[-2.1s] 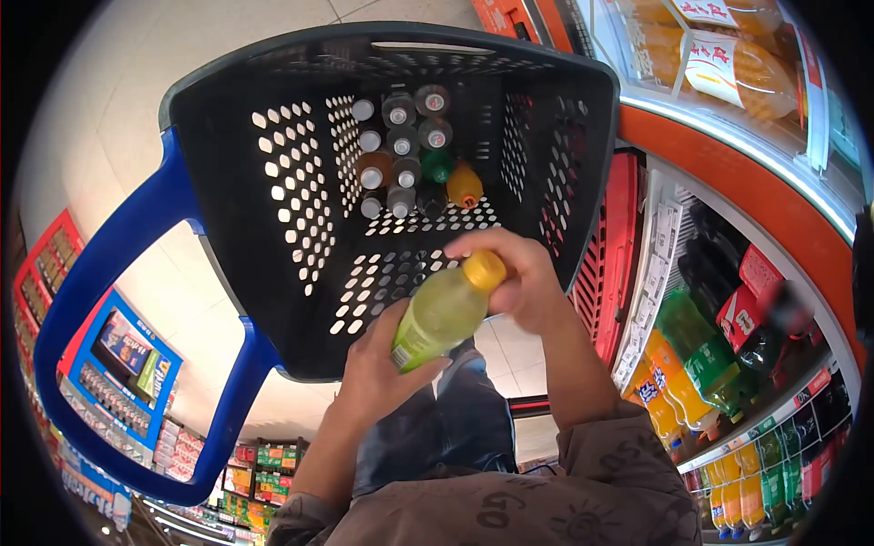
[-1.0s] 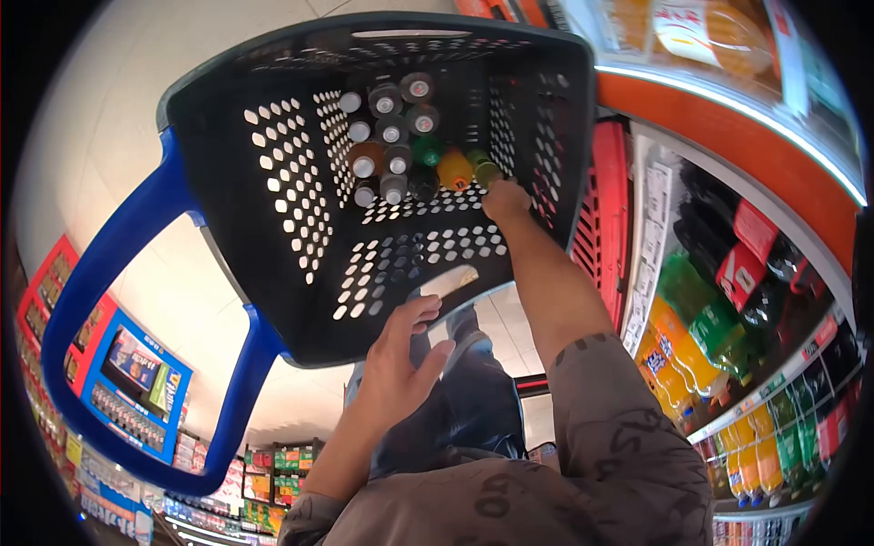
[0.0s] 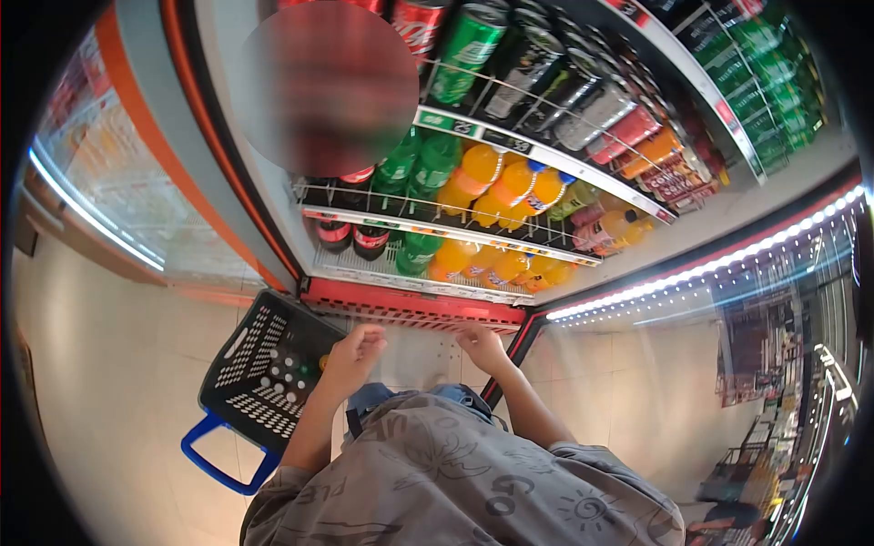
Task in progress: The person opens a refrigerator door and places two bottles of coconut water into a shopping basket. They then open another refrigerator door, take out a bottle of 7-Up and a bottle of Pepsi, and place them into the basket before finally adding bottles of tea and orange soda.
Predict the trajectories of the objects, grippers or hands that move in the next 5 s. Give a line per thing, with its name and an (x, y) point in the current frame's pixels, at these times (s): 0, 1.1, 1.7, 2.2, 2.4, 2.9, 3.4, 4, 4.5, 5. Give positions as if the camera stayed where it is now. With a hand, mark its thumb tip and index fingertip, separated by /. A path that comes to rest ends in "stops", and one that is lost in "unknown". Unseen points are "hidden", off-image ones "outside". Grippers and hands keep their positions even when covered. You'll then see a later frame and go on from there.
orange Fanta bottle with blue cap: (541, 194) (549, 209) (544, 302) (527, 310) (522, 311) (527, 316) (499, 327) (381, 360) (349, 382) (374, 367)
orange Fanta bottle with blue cap: (504, 192) (504, 192) (504, 192) (504, 192) (504, 192) (504, 192) (504, 192) (509, 191) (512, 200) (539, 290)
left hand: (381, 345)/(379, 334) (407, 366)/(407, 357) (434, 360)/(439, 351) (425, 369)/(430, 363) (424, 371)/(431, 364) (427, 367)/(432, 361) (450, 372)/(448, 350) (393, 382)/(395, 362) (352, 400)/(363, 382) (373, 383)/(392, 368)
right hand: (459, 339)/(461, 327) (541, 212)/(567, 196) (600, 267)/(570, 250) (588, 264)/(543, 256) (578, 264)/(536, 262) (569, 290)/(531, 269) (528, 301)/(501, 279) (525, 191)/(546, 179) (523, 183)/(533, 179) (607, 237)/(580, 225)

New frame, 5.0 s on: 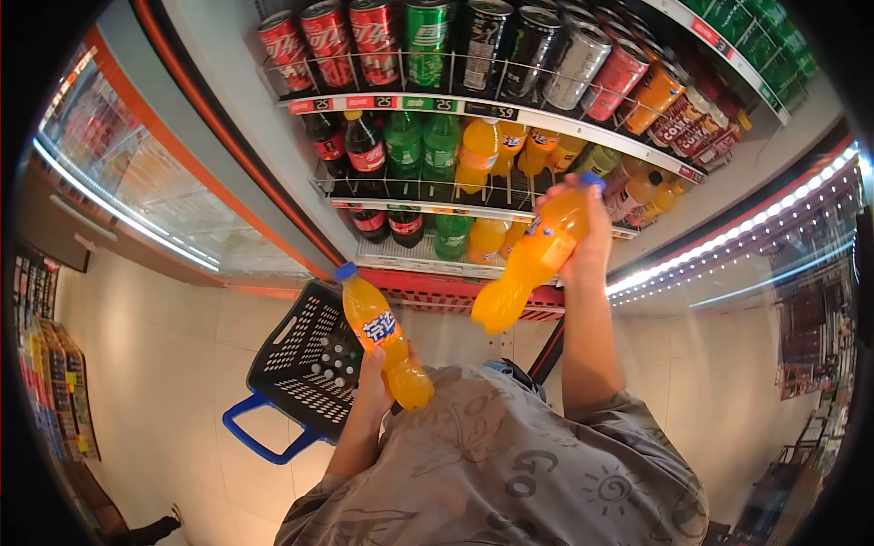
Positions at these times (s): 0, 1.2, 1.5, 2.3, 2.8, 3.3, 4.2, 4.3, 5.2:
orange Fanta bottle with blue cap: (382, 336) (362, 389) (327, 401) (330, 386) (329, 352) (338, 317) (372, 328) stops
orange Fanta bottle with blue cap: (538, 254) (399, 342) (351, 352) (361, 344) stops
left hand: (374, 347)/(399, 336) (338, 399)/(363, 374) (305, 406)/(326, 389) (317, 379)/(333, 380) (336, 363)/(318, 358) (332, 360)/(324, 354) (338, 360)/(334, 356) (337, 360)/(334, 354) (417, 331)/(416, 320)
right hand: (596, 188)/(568, 180) (392, 314)/(393, 300) (342, 331)/(343, 322) (350, 344)/(353, 335) (304, 335)/(307, 332) (336, 322)/(333, 315) (364, 336)/(363, 326) (363, 341)/(361, 331) (453, 315)/(448, 305)

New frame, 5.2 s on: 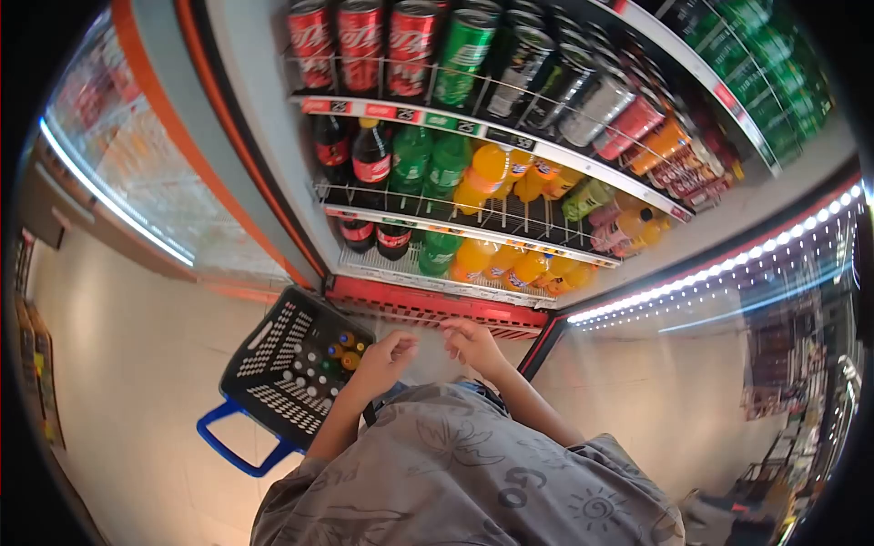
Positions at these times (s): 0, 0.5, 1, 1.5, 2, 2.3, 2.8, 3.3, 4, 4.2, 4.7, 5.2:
pink-label peach juice bottle with black cap: (621, 229) (621, 229) (626, 229) (623, 229) (623, 281) (587, 315) (495, 340) (407, 365) (420, 368) (423, 363) (440, 356) (432, 380)
orange juice bottle with yellow cap: (645, 235) (645, 235) (645, 235) (645, 235) (645, 235) (645, 235) (645, 235) (639, 236) (653, 236) (656, 257) (524, 316) (508, 326)
left hand: (414, 351)/(412, 339) (422, 338)/(420, 361) (415, 324)/(433, 355) (424, 342)/(438, 371) (435, 344)/(445, 370) (459, 345)/(461, 371) (498, 357)/(499, 342) (415, 366)/(416, 355) (429, 377)/(430, 363) (430, 369)/(435, 357) (419, 351)/(458, 341) (419, 389)/(452, 366)
right hand: (449, 336)/(442, 325) (523, 291)/(516, 280) (638, 211)/(653, 215) (634, 211)/(644, 215) (669, 268)/(662, 256) (640, 274)/(624, 257) (521, 293)/(496, 282) (658, 224)/(671, 228) (670, 225)/(680, 230) (675, 241)/(683, 246) (570, 274)/(567, 267) (567, 273)/(527, 257)

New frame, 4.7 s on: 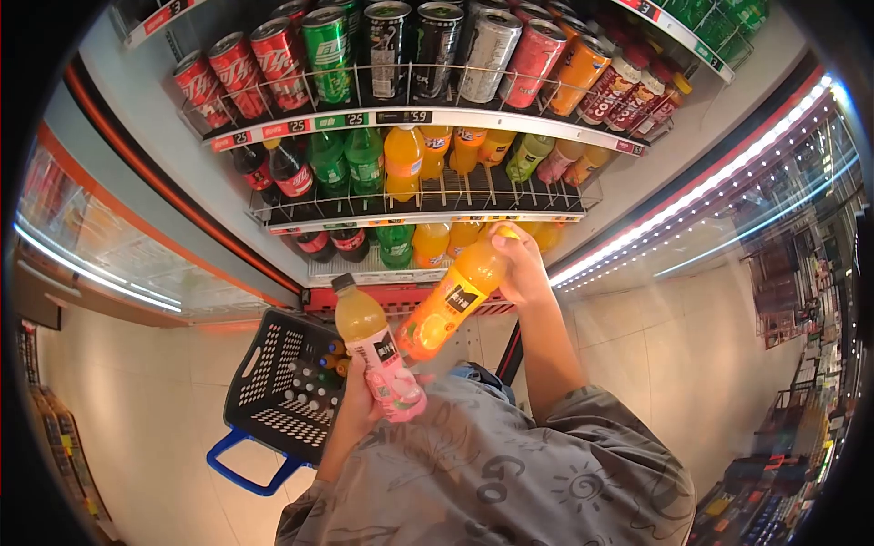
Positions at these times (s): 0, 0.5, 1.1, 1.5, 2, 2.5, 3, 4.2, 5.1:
pink-label peach juice bottle with black cap: (378, 351) (366, 379) (361, 385) (295, 394) (249, 397) (246, 392) (243, 382) (292, 352) (263, 343)
orange juice bottle with yellow cap: (455, 295) (431, 311) (423, 328) (378, 351) (297, 353) (305, 356) (314, 358) stops
left hand: (349, 350)/(395, 333) (345, 389)/(385, 360) (350, 397)/(390, 356) (312, 397)/(336, 373) (278, 409)/(291, 402) (287, 410)/(301, 408) (298, 396)/(289, 399) (299, 392)/(294, 389) (326, 374)/(336, 376)
right hand: (495, 239)/(491, 233) (482, 240)/(437, 233) (476, 257)/(428, 249) (389, 318)/(390, 315) (301, 348)/(298, 341) (303, 358)/(303, 350) (262, 370)/(272, 374) (317, 351)/(314, 341) (357, 348)/(352, 338)

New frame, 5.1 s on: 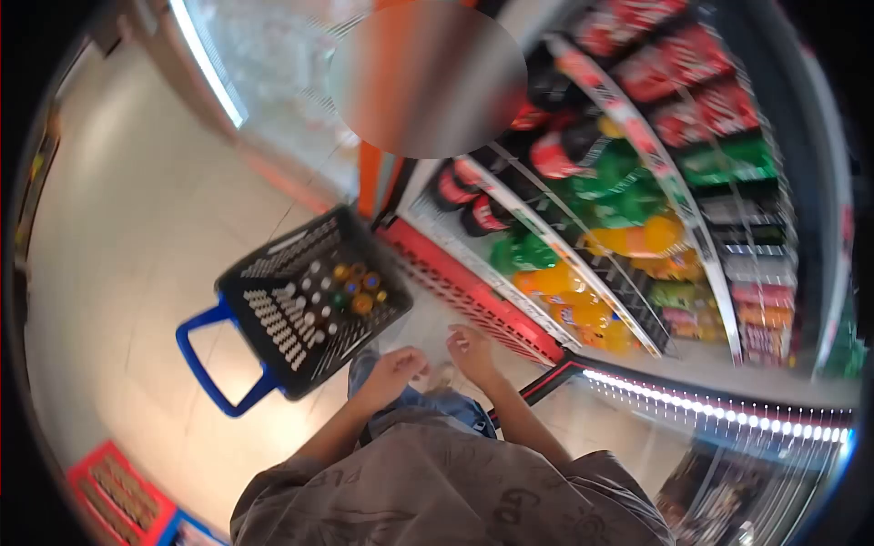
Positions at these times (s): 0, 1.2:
left hand: (420, 360)/(425, 366) (509, 240)/(505, 239)
right hand: (450, 341)/(449, 328) (511, 357)/(510, 340)

